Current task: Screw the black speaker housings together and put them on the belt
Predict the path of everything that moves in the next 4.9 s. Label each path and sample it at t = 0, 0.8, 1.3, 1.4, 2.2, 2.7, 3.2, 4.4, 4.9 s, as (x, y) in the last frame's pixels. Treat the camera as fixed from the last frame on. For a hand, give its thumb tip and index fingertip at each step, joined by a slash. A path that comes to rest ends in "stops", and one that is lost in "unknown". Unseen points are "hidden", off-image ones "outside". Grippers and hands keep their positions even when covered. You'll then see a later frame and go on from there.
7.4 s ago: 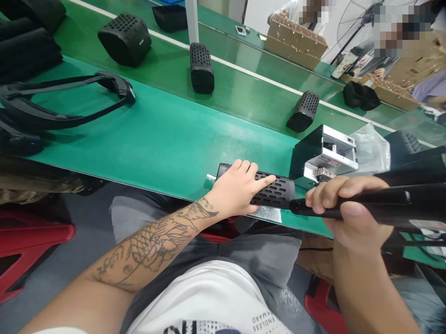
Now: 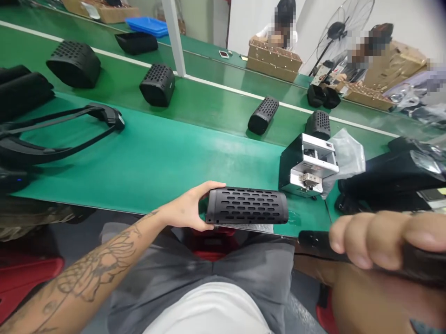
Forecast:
black electric screwdriver: (380, 252) (347, 224) (339, 231) (339, 232) (378, 177) (323, 232) (299, 230) (298, 227) (376, 179)
left hand: (213, 226)/(223, 185) (214, 228)/(225, 186) (214, 228)/(226, 186) (214, 229)/(226, 186) (216, 229)/(221, 188) (221, 232)/(223, 187) stops
right hand: outside/(414, 250) (345, 225)/(342, 216) (330, 237)/(330, 228) (324, 236)/(327, 228) (358, 162)/(358, 173) (341, 244)/(324, 220) (293, 235)/(291, 215) (318, 242)/(306, 224) (362, 160)/(365, 170)

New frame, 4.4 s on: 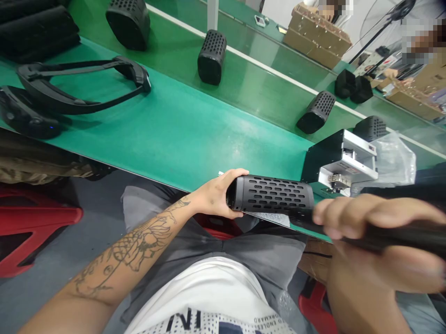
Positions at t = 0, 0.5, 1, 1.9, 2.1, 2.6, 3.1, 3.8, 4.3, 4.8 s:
black electric screwdriver: (373, 232) (434, 194) (377, 254) (311, 241) (317, 247) outside outside (416, 220) (400, 222) (441, 187)
black perforated speaker housing: (272, 196) (271, 194) (272, 194) (268, 195) (268, 195) (262, 188) (266, 185) (265, 187) (266, 187) (270, 190)
left hand: (240, 213)/(249, 173) (240, 212)/(248, 173) (242, 214)/(250, 173) (247, 218)/(254, 176) (247, 215)/(252, 173) (255, 257)/(278, 241) (266, 203)/(280, 173) (269, 204)/(280, 173) (270, 204)/(281, 173) (276, 207)/(283, 173)
right hand: (417, 255)/(380, 230) (423, 170)/(421, 182) (443, 305)/(392, 245) (271, 250)/(274, 232) (266, 263)/(271, 238) (424, 163)/(431, 167) outside (377, 212)/(379, 207) (364, 220)/(370, 213) (428, 170)/(443, 178)

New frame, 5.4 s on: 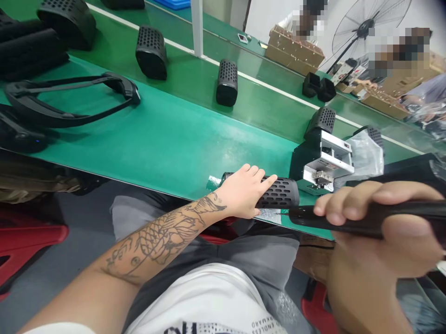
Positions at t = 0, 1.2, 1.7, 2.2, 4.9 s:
black electric screwdriver: (376, 219) (339, 201) (394, 176) (353, 218) hidden
black perforated speaker housing: (261, 190) (259, 193) (261, 191) (258, 196) (293, 108)
black perforated speaker housing: (227, 83) (227, 83) (227, 83) (227, 83) (255, 89)
left hand: (259, 209)/(274, 177) (260, 209)/(274, 176) (265, 210)/(273, 177) (262, 180)/(257, 178) (271, 108)/(254, 92)
right hand: (396, 214)/(385, 201) (320, 208)/(318, 200) (373, 163)/(384, 169) (395, 217)/(371, 199) unknown

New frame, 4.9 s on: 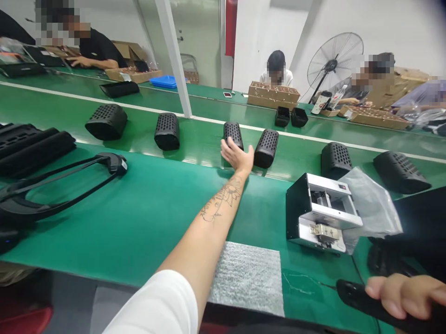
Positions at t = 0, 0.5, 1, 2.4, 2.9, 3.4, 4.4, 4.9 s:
black electric screwdriver: hidden outside hidden outside (427, 272) outside hidden (426, 258)
black perforated speaker housing: (233, 139) (217, 157) outside outside (220, 325) outside outside outside
left hand: (256, 150)/(236, 139) (212, 167)/(196, 157) (197, 304)/(218, 240) (202, 303)/(221, 239) (210, 297)/(221, 235) (218, 304)/(222, 244) (220, 299)/(223, 243) (221, 299)/(221, 245)

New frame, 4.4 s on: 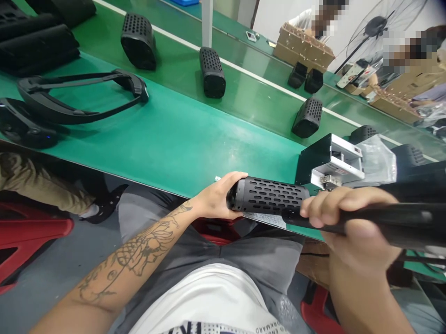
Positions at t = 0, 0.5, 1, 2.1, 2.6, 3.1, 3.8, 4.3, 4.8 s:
black electric screwdriver: (369, 221) (412, 187) (371, 232) (327, 217) (396, 226) (442, 232) (393, 213) (386, 218) hidden
black perforated speaker housing: (270, 197) (271, 196) (270, 196) (266, 195) (266, 201) (265, 193) stops
left hand: (241, 213)/(249, 176) (241, 213)/(248, 176) (242, 213)/(249, 176) (245, 214)/(249, 174) (252, 255)/(261, 241) (268, 213)/(284, 184) (272, 205)/(281, 177) (272, 206)/(281, 176) (280, 209)/(281, 177)
right hand: (360, 225)/(351, 214) (390, 167)/(390, 175) (427, 262)/(375, 221) (264, 221)/(269, 208) unknown

